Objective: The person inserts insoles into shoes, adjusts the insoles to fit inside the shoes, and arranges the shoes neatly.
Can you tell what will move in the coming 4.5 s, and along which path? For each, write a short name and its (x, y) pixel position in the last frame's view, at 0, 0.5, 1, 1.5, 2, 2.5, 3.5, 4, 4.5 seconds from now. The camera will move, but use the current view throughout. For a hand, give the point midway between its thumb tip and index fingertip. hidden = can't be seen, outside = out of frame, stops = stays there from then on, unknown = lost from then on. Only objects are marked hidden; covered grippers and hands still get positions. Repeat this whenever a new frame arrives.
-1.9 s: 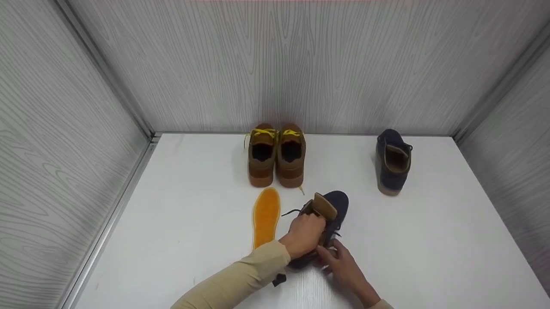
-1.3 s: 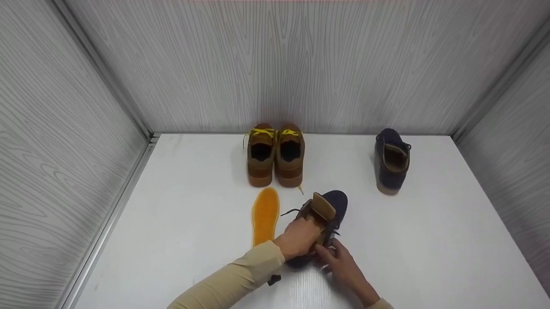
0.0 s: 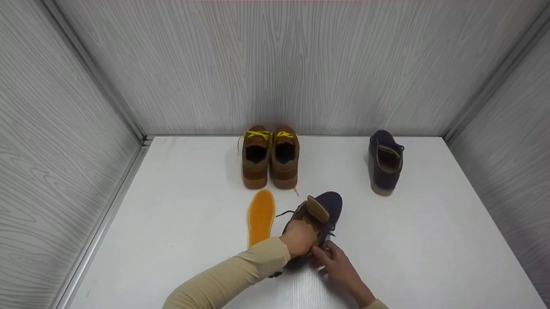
navy blue shoe: (315, 226) (309, 226) (307, 230) (306, 230) (307, 230) (305, 230) (305, 229) (313, 219) (320, 172)
orange insole: (313, 230) (312, 242) (304, 243) (304, 243) (304, 243) (304, 243) (305, 243) (313, 235) (321, 184)
left hand: (306, 238) (304, 238) (300, 213) (294, 206) (298, 209) (294, 214) (288, 240) (305, 237) (313, 190)
right hand: (312, 243) (317, 238) (320, 217) (309, 211) (311, 211) (306, 216) (313, 243) (317, 237) (324, 188)

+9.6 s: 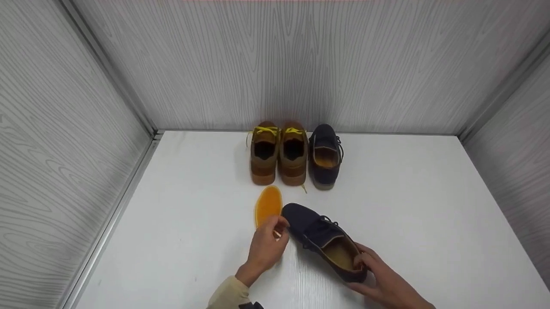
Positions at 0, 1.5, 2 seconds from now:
left hand: (286, 225) (308, 213) (302, 212)
right hand: (347, 269) (339, 235) (340, 235)

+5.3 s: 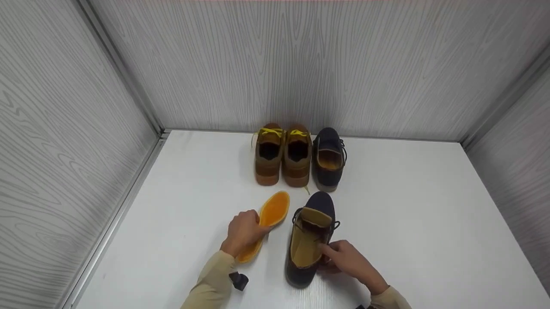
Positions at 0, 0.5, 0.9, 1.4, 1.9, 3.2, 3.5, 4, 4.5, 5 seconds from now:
navy blue shoe: (311, 238) (309, 234) (310, 230) (314, 226) (314, 227) (318, 224) (319, 225) (317, 226) stops
orange insole: (266, 223) (260, 221) (258, 227) (279, 236) (287, 235) hidden hidden (303, 246) (306, 234) (308, 235)
left hand: (261, 222) (254, 218) (257, 227) (266, 239) (275, 236) (304, 230) (307, 229) (308, 224) (295, 239) (298, 237)
right hand: (315, 247) (310, 245) (305, 244) (305, 245) stops

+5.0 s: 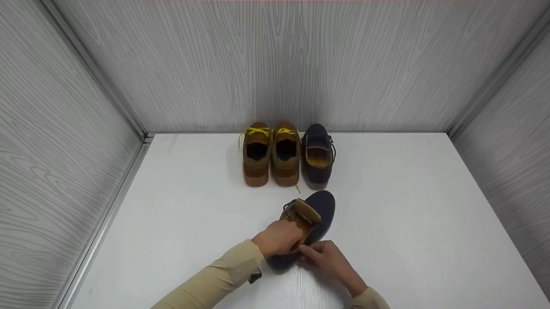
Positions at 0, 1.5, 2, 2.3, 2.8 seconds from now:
navy blue shoe: (307, 227) (320, 219) (353, 171) (353, 155) hidden
orange insole: (300, 236) (313, 230) (350, 182) (352, 165) hidden
left hand: (290, 238) (299, 220) (338, 180) (345, 170) unknown
right hand: (298, 250) (320, 237) (359, 183) (361, 161) unknown

